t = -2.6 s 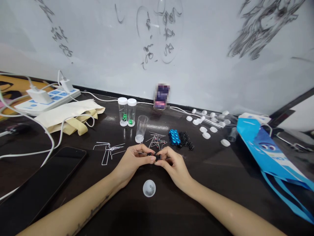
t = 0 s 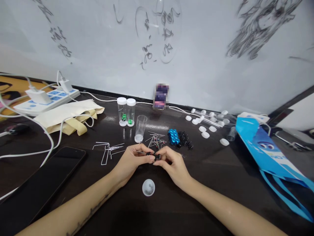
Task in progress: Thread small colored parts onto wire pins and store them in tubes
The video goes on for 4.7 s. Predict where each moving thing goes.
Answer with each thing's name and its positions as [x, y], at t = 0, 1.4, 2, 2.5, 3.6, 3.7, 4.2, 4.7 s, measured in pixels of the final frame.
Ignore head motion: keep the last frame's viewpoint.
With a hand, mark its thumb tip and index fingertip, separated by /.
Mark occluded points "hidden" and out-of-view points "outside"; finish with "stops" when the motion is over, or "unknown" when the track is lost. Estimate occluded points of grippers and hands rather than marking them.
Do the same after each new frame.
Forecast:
right hand: [154, 160]/[157, 160] [156, 157]/[158, 159] [159, 154]/[157, 156] [156, 159]/[157, 156] [158, 157]/[157, 158] [160, 154]/[156, 156] [160, 154]/[156, 156] [157, 156]/[157, 155]

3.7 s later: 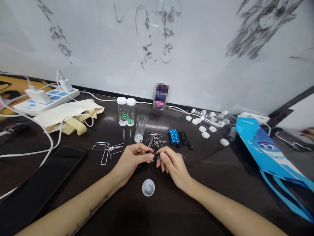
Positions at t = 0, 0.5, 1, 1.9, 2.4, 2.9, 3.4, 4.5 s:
right hand: [160, 154]/[156, 156] [160, 154]/[156, 156] [157, 156]/[157, 155] [156, 157]/[157, 157] [155, 159]/[157, 162] [155, 158]/[156, 158] [154, 160]/[158, 160] [158, 156]/[160, 170]

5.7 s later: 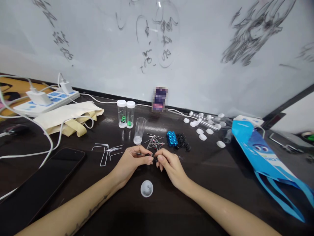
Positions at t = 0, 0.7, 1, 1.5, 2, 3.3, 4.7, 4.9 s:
right hand: [158, 155]/[157, 163] [166, 151]/[157, 156] [166, 151]/[156, 157] [168, 151]/[155, 154] stops

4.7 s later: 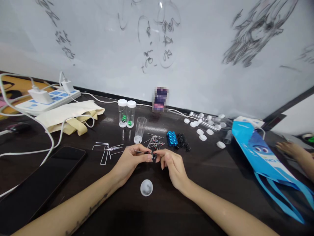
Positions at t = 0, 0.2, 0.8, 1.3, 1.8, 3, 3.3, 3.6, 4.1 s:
right hand: [166, 153]/[154, 153] [167, 153]/[154, 154] [169, 154]/[156, 150] [168, 153]/[155, 154] [165, 155]/[154, 153] [164, 155]/[155, 152] [155, 160]/[154, 156] [156, 158]/[158, 165] [154, 161]/[156, 163]

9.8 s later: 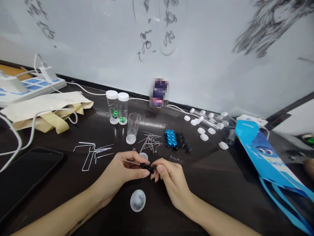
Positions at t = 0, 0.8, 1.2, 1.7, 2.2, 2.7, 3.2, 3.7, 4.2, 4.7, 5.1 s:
right hand: [159, 164]/[151, 171] [170, 165]/[151, 160] [172, 165]/[151, 160] [174, 164]/[151, 160] [158, 162]/[153, 178] [149, 171]/[152, 172] [148, 171]/[153, 174] [148, 170]/[154, 178] [148, 172]/[153, 174] [148, 172]/[153, 175] [149, 171]/[154, 181]

